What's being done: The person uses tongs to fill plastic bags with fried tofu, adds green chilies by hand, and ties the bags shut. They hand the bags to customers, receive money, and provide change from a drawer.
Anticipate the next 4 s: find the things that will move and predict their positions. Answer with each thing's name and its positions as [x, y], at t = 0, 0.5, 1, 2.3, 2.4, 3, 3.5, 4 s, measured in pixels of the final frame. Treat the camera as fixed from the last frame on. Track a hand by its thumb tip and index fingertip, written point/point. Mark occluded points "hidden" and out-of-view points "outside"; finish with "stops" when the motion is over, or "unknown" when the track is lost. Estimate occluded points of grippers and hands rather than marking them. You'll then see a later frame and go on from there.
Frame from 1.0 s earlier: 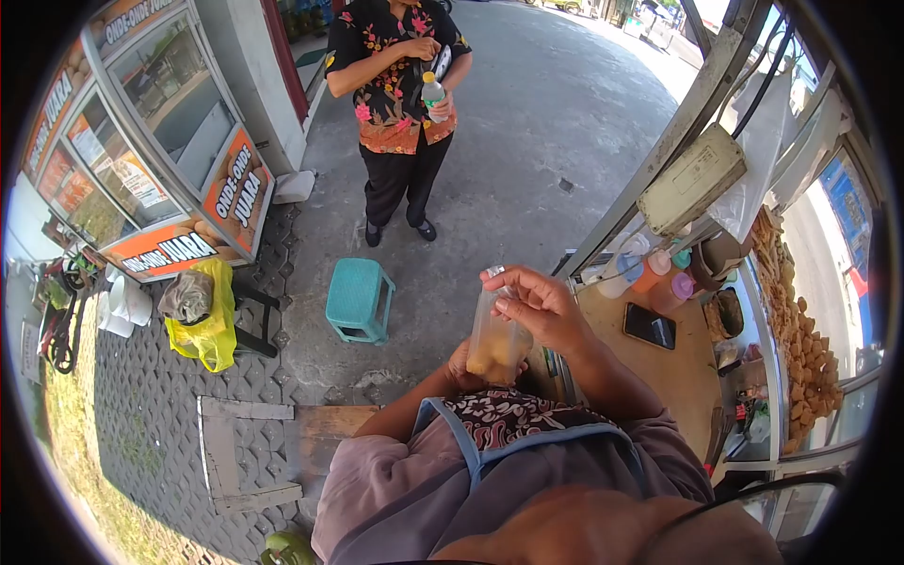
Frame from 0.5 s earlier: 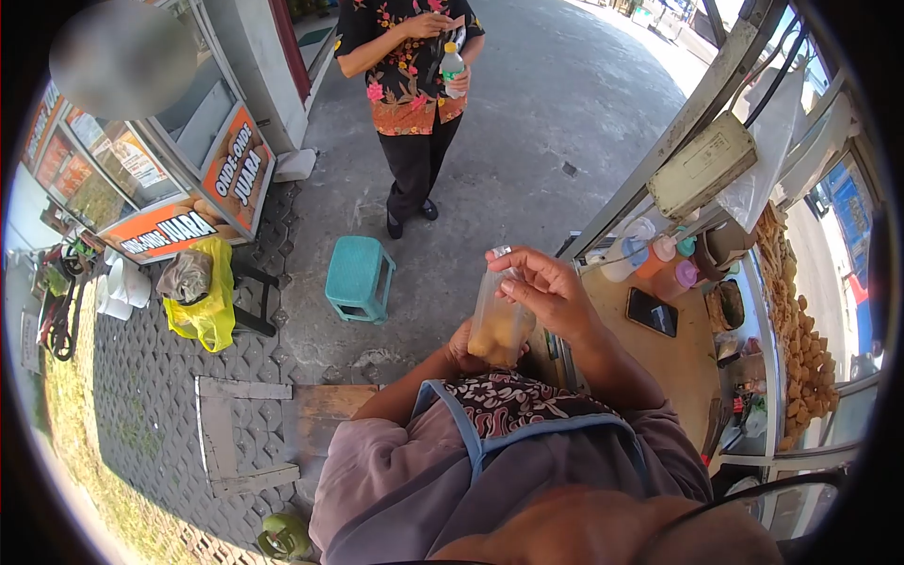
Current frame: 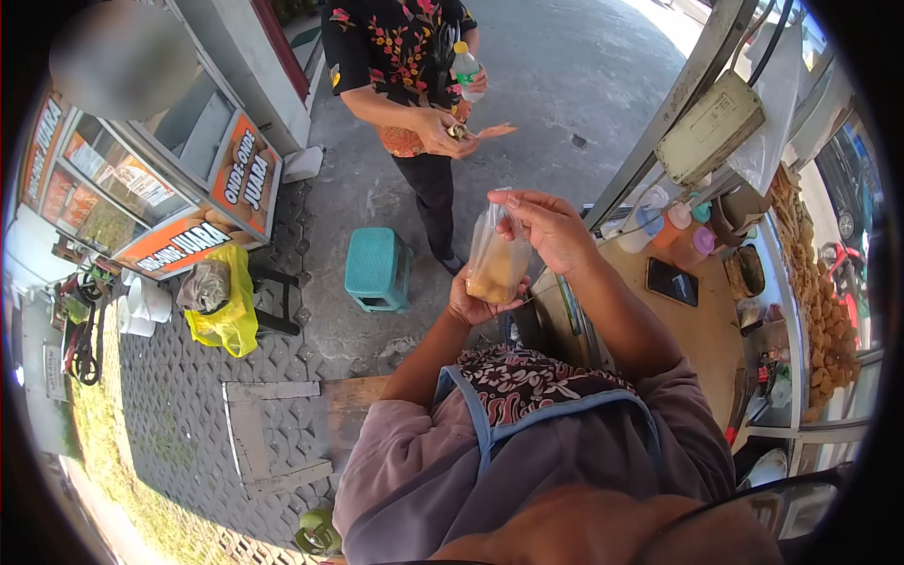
clear plastic bag of fried tofu: [497, 254] [494, 281] [505, 293] [484, 215] [490, 180] [593, 115] hidden hidden
folded banknotes: [492, 131] [492, 131] [492, 131] [492, 131] [492, 131] [634, 326] [644, 368] [597, 356]
metal cash drawer: [569, 314] [569, 314] [569, 314] hidden hidden [602, 341] [608, 379] [583, 382]
left hand: [476, 257]/[516, 259] [484, 272]/[514, 271] [474, 276]/[505, 287] [477, 239]/[517, 237] [481, 241]/[520, 250] [604, 365]/[603, 365] [576, 372]/[565, 386] [545, 371]/[543, 373]
right hand: [512, 205]/[493, 198] [469, 306]/[457, 293] [484, 311]/[471, 301] [529, 195]/[527, 167] [545, 227]/[545, 196] [622, 345]/[633, 324] [643, 377]/[645, 366] [594, 382]/[600, 371]

